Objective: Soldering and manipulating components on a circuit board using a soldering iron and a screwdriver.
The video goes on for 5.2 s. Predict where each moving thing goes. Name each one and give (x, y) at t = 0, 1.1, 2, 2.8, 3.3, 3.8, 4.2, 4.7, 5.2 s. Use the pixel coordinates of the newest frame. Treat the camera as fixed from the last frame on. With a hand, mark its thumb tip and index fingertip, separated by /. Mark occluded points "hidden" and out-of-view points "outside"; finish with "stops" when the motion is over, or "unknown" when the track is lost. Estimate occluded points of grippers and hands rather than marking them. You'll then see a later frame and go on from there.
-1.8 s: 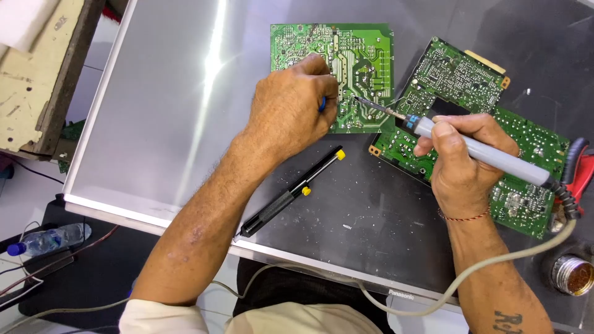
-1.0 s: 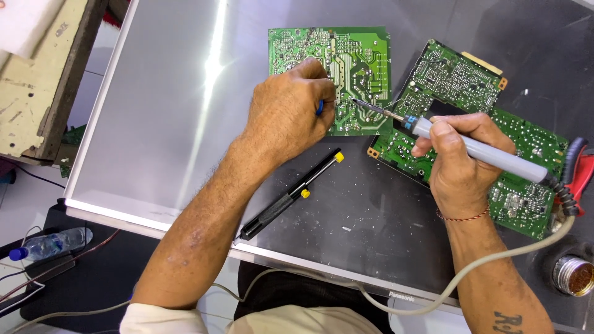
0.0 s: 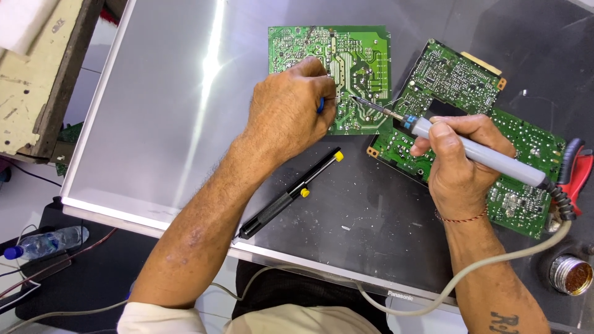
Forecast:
right hand: (439, 123)/(433, 121) (438, 124)/(433, 124) (433, 131)/(430, 129) stops

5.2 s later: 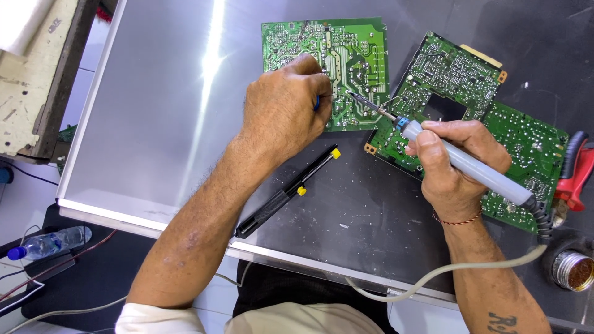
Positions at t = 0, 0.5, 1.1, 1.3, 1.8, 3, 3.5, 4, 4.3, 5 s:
blue solder wire spool: (317, 102) (318, 103) (317, 102) (317, 102) (316, 101) hidden hidden (316, 94) (266, 51) (246, 43)
left hand: (321, 94)/(323, 100) (322, 92)/(323, 100) (323, 91)/(322, 99) (321, 91)/(322, 99) (322, 90)/(322, 98) (331, 93)/(327, 100) (329, 94)/(328, 98) (329, 87)/(327, 89) (302, 37)/(289, 57) (276, 29)/(266, 49)
right hand: (428, 131)/(427, 129) (426, 133)/(426, 131) (425, 132)/(426, 129) (425, 132)/(425, 130) (426, 132)/(426, 128) (426, 131)/(424, 130) (425, 130)/(424, 128) (430, 130)/(427, 129) (435, 133)/(432, 130) (408, 158)/(405, 120)

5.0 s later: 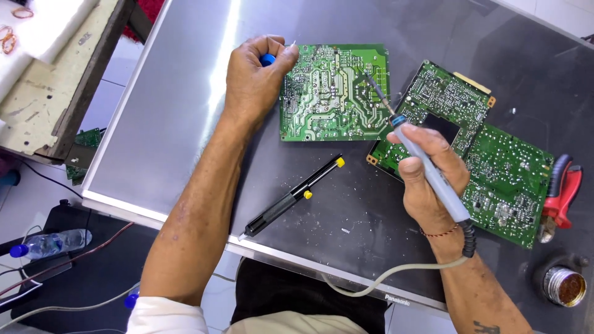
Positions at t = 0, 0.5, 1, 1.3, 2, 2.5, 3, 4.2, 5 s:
grey-blue soldering iron: (408, 137) (401, 142) (414, 150) (403, 159) (411, 168) (412, 166) (409, 156) (396, 164) (401, 163)
blue solder wire spool: (267, 60) (263, 59) (282, 71) (279, 66) (264, 54) (274, 122) (289, 217) (255, 180) (255, 180)
square green circuit board: (335, 93) (322, 100) (322, 114) (322, 121) stops
left hand: (294, 50)/(284, 66) (287, 51)/(278, 65) (296, 67)/(294, 74) (303, 59)/(291, 69) (302, 46)/(291, 59) (378, 330)/(350, 333) (329, 207)/(323, 211) (285, 171)/(280, 176) (285, 170)/(279, 177)
right hand: (407, 163)/(405, 131) (394, 161)/(396, 137) (442, 156)/(419, 137) (423, 159)/(414, 151) (434, 162)/(423, 158) (434, 161)/(425, 156) (426, 155)/(408, 144) (410, 157)/(401, 149) (414, 158)/(408, 149)

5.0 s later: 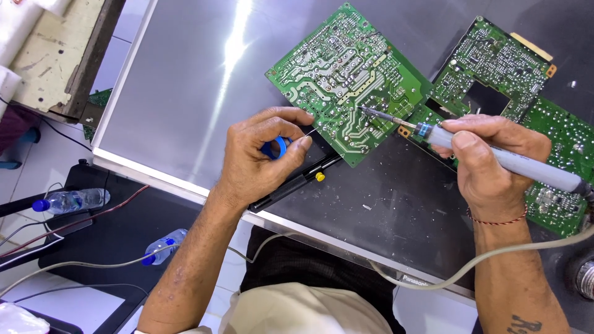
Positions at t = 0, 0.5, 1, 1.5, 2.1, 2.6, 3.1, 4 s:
grey-blue soldering iron: (440, 137) (438, 137) (435, 137) (411, 166) (423, 152) stops
right hand: (458, 132)/(450, 121) (456, 130)/(446, 121) (452, 130)/(443, 121) (413, 174)/(414, 160) (434, 152)/(432, 141) (444, 148)/(439, 138) (444, 148)/(440, 137) (439, 151)/(438, 139)

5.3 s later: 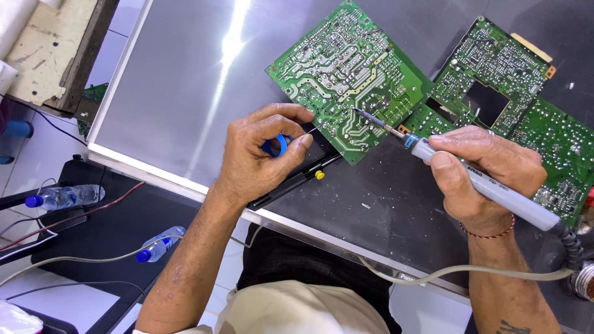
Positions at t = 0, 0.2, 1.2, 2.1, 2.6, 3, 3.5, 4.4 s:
grey-blue soldering iron: (425, 151) (427, 150) (466, 146) (453, 163) (449, 159) (442, 159) (445, 159) (432, 170)
right hand: (440, 152)/(437, 141) (442, 149)/(440, 138) (488, 146)/(482, 131) (470, 163)/(467, 152) (464, 161)/(462, 150) (452, 161)/(451, 150) (457, 163)/(457, 150) (435, 175)/(438, 170)

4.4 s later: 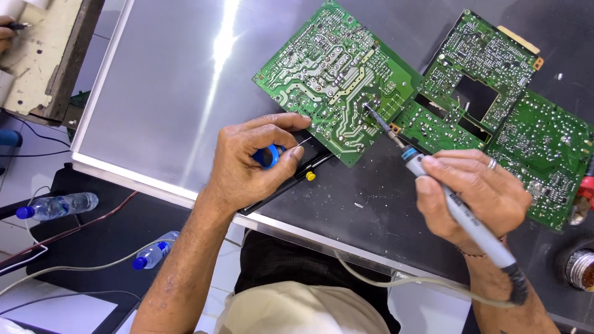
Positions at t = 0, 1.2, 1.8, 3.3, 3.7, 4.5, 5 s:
grey-blue soldering iron: (421, 168) (431, 161) (430, 160) (438, 153) (442, 149) (439, 154) (428, 164)
right hand: (425, 173)/(427, 168) (443, 166)/(442, 154) (441, 165)/(439, 153) (454, 152)/(447, 142) (461, 146)/(453, 136) (456, 153)/(448, 144) (435, 169)/(435, 157)

